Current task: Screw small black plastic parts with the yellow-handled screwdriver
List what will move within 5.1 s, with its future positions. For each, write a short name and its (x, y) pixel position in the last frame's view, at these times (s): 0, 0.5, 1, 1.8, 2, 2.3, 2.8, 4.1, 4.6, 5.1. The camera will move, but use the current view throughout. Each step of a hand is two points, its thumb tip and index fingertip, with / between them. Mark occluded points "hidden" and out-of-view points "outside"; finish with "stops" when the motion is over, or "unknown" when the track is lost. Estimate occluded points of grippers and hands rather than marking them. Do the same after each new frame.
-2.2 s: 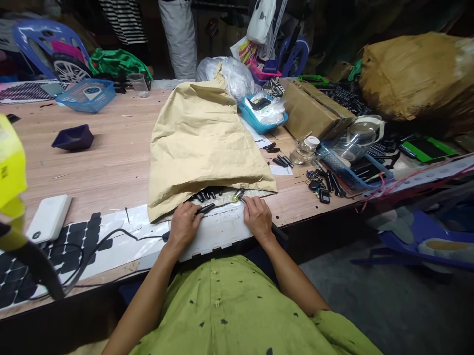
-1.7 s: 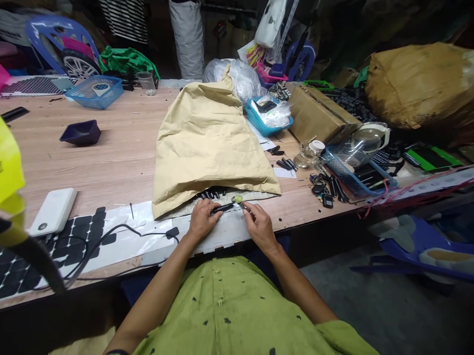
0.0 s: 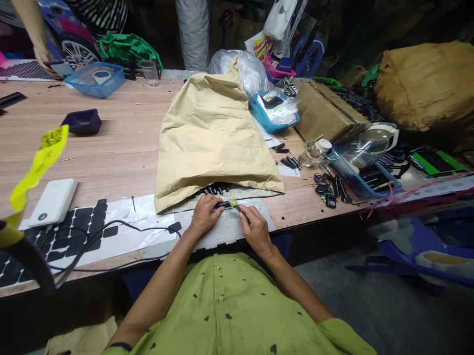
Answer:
small yellow-tipped hand tool: (235, 204) (230, 206) (249, 195) (249, 195) (248, 194) (247, 194) (247, 194) (237, 200) (232, 203) (245, 195)
small black plastic part: hidden hidden hidden hidden hidden hidden (204, 191) (221, 203) (218, 203) (223, 203)
left hand: (221, 206)/(224, 203) (221, 207)/(224, 204) (222, 207)/(223, 204) (223, 243)/(225, 237) (215, 203)/(214, 200) (209, 186)/(203, 187) (205, 194)/(201, 186) (218, 205)/(221, 201) stops
right hand: (243, 213)/(234, 205) (237, 213)/(228, 206) (257, 204)/(251, 198) (256, 204)/(251, 198) (256, 204)/(250, 197) (255, 203)/(249, 197) (254, 204)/(249, 197) (243, 209)/(235, 202) (238, 211)/(230, 204) (253, 203)/(246, 197)

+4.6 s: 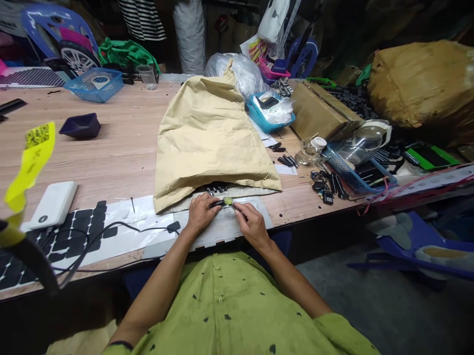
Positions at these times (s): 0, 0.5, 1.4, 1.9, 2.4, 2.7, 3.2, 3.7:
small yellow-tipped hand tool: (230, 202) (243, 194) (246, 194) (246, 193) (244, 193) (244, 193) (247, 194) (234, 201)
small black plastic part: hidden hidden hidden hidden hidden (204, 198) (218, 203) (221, 205)
left hand: (217, 205)/(221, 201) (217, 206)/(220, 202) (215, 248)/(221, 243) (213, 225)/(213, 225) (206, 189)/(201, 190) (204, 202)/(204, 199) (216, 205)/(218, 201) (217, 208)/(221, 203)
right hand: (236, 211)/(228, 203) (251, 202)/(244, 196) (254, 202)/(248, 196) (253, 202)/(248, 196) (252, 202)/(247, 195) (252, 202)/(247, 196) (254, 201)/(247, 195) (240, 209)/(232, 203)

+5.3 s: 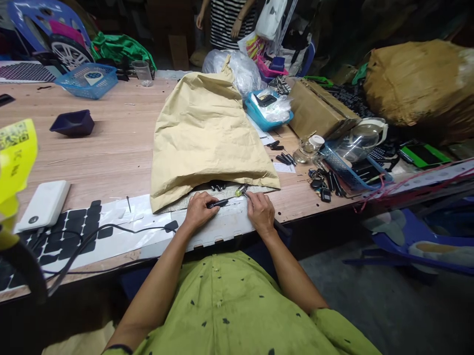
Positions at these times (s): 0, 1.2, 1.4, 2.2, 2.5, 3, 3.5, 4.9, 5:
small yellow-tipped hand tool: (243, 191) (242, 188) (242, 187) (241, 188) (241, 189) (243, 190) (232, 199) (247, 188) (247, 189)
small black plastic part: hidden hidden hidden hidden (204, 189) (217, 202) (218, 201) hidden hidden
right hand: (250, 198)/(245, 193) (249, 196)/(244, 190) (248, 196)/(244, 190) (248, 197)/(243, 191) (248, 198)/(243, 191) (249, 199)/(243, 193) (238, 207)/(231, 202) (254, 197)/(249, 191) (254, 197)/(249, 192)

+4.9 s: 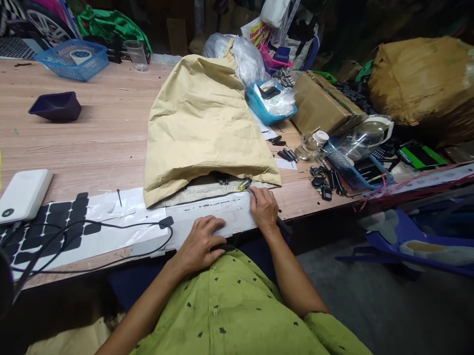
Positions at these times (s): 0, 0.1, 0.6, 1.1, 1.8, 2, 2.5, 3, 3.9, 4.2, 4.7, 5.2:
small yellow-tipped hand tool: (246, 184) (246, 185) (245, 185) (245, 184) (237, 193) (232, 194) (227, 196) (249, 182) stops
small black plastic part: hidden hidden hidden (213, 182) (218, 196) (217, 196) (215, 197) (219, 198) hidden hidden hidden hidden
left hand: (222, 247)/(225, 242) (222, 251)/(224, 245) (218, 180)/(216, 185) (212, 188)/(212, 186) (218, 199)/(220, 194) (218, 199)/(221, 194) (218, 199)/(221, 196) (217, 201)/(220, 198) (217, 251)/(219, 248) (224, 239)/(226, 238) (226, 180)/(222, 181) (214, 200)/(214, 197)
right hand: (253, 194)/(248, 188) (253, 194)/(248, 188) (252, 194)/(247, 188) (251, 194)/(246, 187) (242, 200)/(235, 195) (239, 202)/(230, 196) (234, 203)/(226, 198) (256, 191)/(250, 186) stops

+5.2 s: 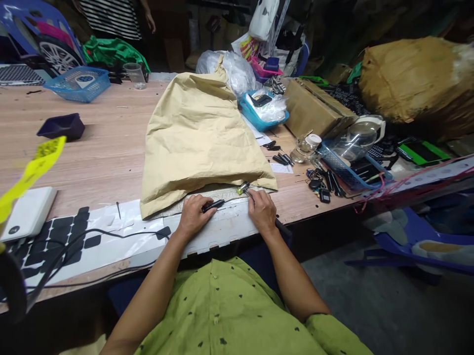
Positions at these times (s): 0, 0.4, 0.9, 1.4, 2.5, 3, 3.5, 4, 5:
small yellow-tipped hand tool: (244, 188) (235, 198) (226, 202) (241, 189) (243, 189) (235, 195) (235, 193) (235, 192) (229, 202)
left hand: (213, 208)/(213, 205) (214, 208)/(216, 205) (215, 208)/(217, 205) (216, 209)/(217, 207) (223, 260)/(225, 253) (210, 182)/(210, 183) unknown
right hand: (251, 198)/(247, 192) (241, 206)/(234, 200) (232, 211)/(224, 205) (249, 197)/(244, 192) (251, 196)/(246, 191) (245, 199)/(238, 197) (245, 199)/(238, 196) (244, 199)/(238, 196) (236, 209)/(228, 205)

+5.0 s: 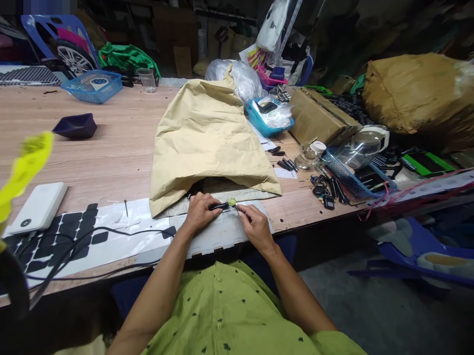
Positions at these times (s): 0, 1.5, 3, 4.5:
small yellow-tipped hand tool: (233, 204) (246, 193) (235, 201) (240, 190)
left hand: (219, 208)/(222, 205) (226, 260)/(228, 253) (216, 208)/(218, 204) (218, 208)/(220, 203)
right hand: (240, 211)/(232, 207) (253, 200)/(249, 194) (241, 208)/(234, 203) (248, 198)/(242, 192)

